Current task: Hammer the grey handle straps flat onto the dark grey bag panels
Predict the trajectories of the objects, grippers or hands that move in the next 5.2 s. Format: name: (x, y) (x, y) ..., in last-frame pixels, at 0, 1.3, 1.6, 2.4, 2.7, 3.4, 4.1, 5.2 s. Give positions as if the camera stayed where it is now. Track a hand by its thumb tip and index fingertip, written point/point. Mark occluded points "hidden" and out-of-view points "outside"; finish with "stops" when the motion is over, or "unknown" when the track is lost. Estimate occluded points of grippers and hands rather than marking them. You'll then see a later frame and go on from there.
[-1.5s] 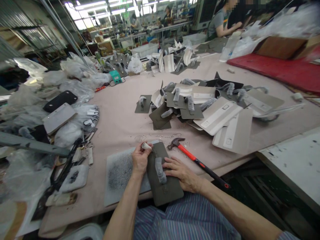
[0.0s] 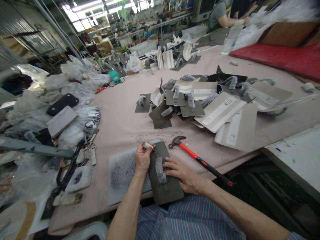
red and black claw hammer: (198, 159) (182, 131) (185, 148) (197, 156) (197, 156) (197, 156) (197, 156) (197, 163)
small white-capped punch tool: (147, 146) (153, 149) (154, 149) (147, 145) (124, 145) (141, 145) (147, 148) (154, 151)
dark grey bag panel with handle: (163, 174) (162, 174) (163, 174) (161, 171) (152, 164) (159, 178) (158, 179) (163, 178)
left hand: (152, 146)/(148, 144) (155, 150)/(157, 147) (156, 151)/(157, 146) (153, 146)/(150, 143) (131, 143)/(127, 143) (146, 145)/(144, 144) (152, 148)/(150, 147) (157, 154)/(157, 150)
right hand: (171, 183)/(162, 176) (179, 138)/(184, 142) (181, 151)/(187, 154) (159, 172)/(160, 165) (166, 169)/(160, 165) (158, 176)/(156, 176) (160, 184)/(154, 175) (190, 159)/(192, 160)

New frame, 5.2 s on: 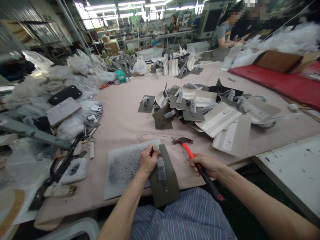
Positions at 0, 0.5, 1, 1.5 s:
red and black claw hammer: (196, 163) (181, 152) (188, 153) (188, 154)
right hand: (189, 159)/(191, 161) (179, 153)/(183, 156) (184, 155)/(187, 158) (183, 155)/(187, 158)

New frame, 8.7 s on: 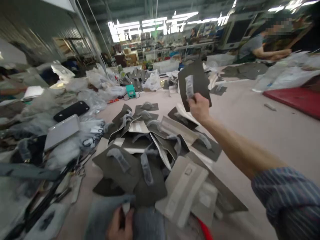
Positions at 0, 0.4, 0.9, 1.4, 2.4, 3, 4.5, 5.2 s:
red and black claw hammer: (207, 233) (207, 233) (207, 233) (207, 233) outside outside outside outside
small white-capped punch tool: (126, 209) (125, 211) (114, 215) (138, 231) (142, 233) outside (141, 232) outside
dark grey bag panel with handle: (194, 85) (151, 152) outside outside outside outside outside outside
left hand: (130, 209)/(127, 205) (128, 217)/(126, 207) (119, 219)/(117, 206) outside/(142, 223) outside/(145, 228) outside outside/(142, 226) outside/(142, 232)
right hand: (189, 101)/(188, 102) (161, 160)/(163, 164) outside outside outside outside outside outside

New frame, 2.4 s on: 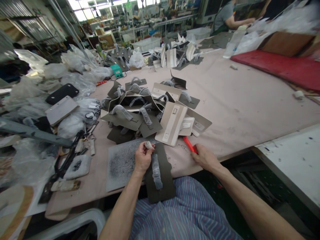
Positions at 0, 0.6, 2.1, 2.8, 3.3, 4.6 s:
red and black claw hammer: (196, 153) (188, 151) (200, 158) (200, 158) (200, 158) (211, 115)
small white-capped punch tool: (149, 145) (152, 149) (147, 145) (146, 145) (152, 147) (156, 149)
left hand: (153, 148)/(150, 144) (154, 151)/(155, 148) (153, 147)/(148, 144) (153, 147)/(148, 142) (156, 148)/(154, 146) (158, 153)/(159, 149)
right hand: (192, 152)/(193, 152) (181, 153)/(183, 159) (152, 182)/(152, 181) (155, 165)/(158, 156) (159, 170)/(158, 157) (200, 128)/(197, 131)

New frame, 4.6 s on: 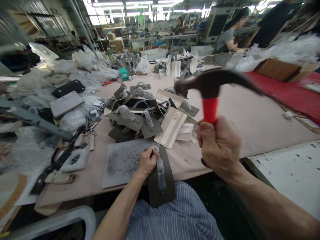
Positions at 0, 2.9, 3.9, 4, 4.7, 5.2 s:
red and black claw hammer: (210, 121) (198, 156) (198, 156) (197, 156) (193, 155) (216, 131)
small white-capped punch tool: (155, 151) (132, 148) (152, 145) (153, 145) (156, 149) (157, 148)
dark grey bag panel with handle: (171, 127) (158, 160) (161, 173) stops
left hand: (157, 155)/(159, 151) (143, 142)/(139, 141) (157, 147)/(154, 145) (157, 147)/(155, 145) (158, 152)/(159, 148) (158, 152)/(159, 149)
right hand: (200, 131)/(197, 134) (167, 179)/(165, 179) (188, 170)/(185, 159) (194, 161)/(194, 155) (189, 154)/(189, 162) (202, 139)/(197, 142)

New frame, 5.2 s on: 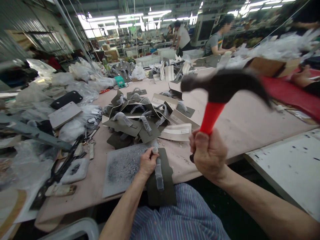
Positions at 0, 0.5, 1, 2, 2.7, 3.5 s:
red and black claw hammer: (206, 130) (187, 158) (190, 160) (190, 160) (187, 164) hidden
small white-capped punch tool: (155, 151) (155, 153) (150, 148) (147, 149) (150, 150) (152, 152)
left hand: (156, 155)/(157, 152) (157, 155)/(157, 151) (155, 150)/(152, 147) (152, 150)/(149, 148) (154, 154)/(153, 150) (154, 156)/(156, 153)
right hand: (194, 138)/(190, 142) (185, 157)/(187, 162) (158, 186)/(155, 184) (157, 170)/(157, 160) (184, 165)/(187, 167) unknown

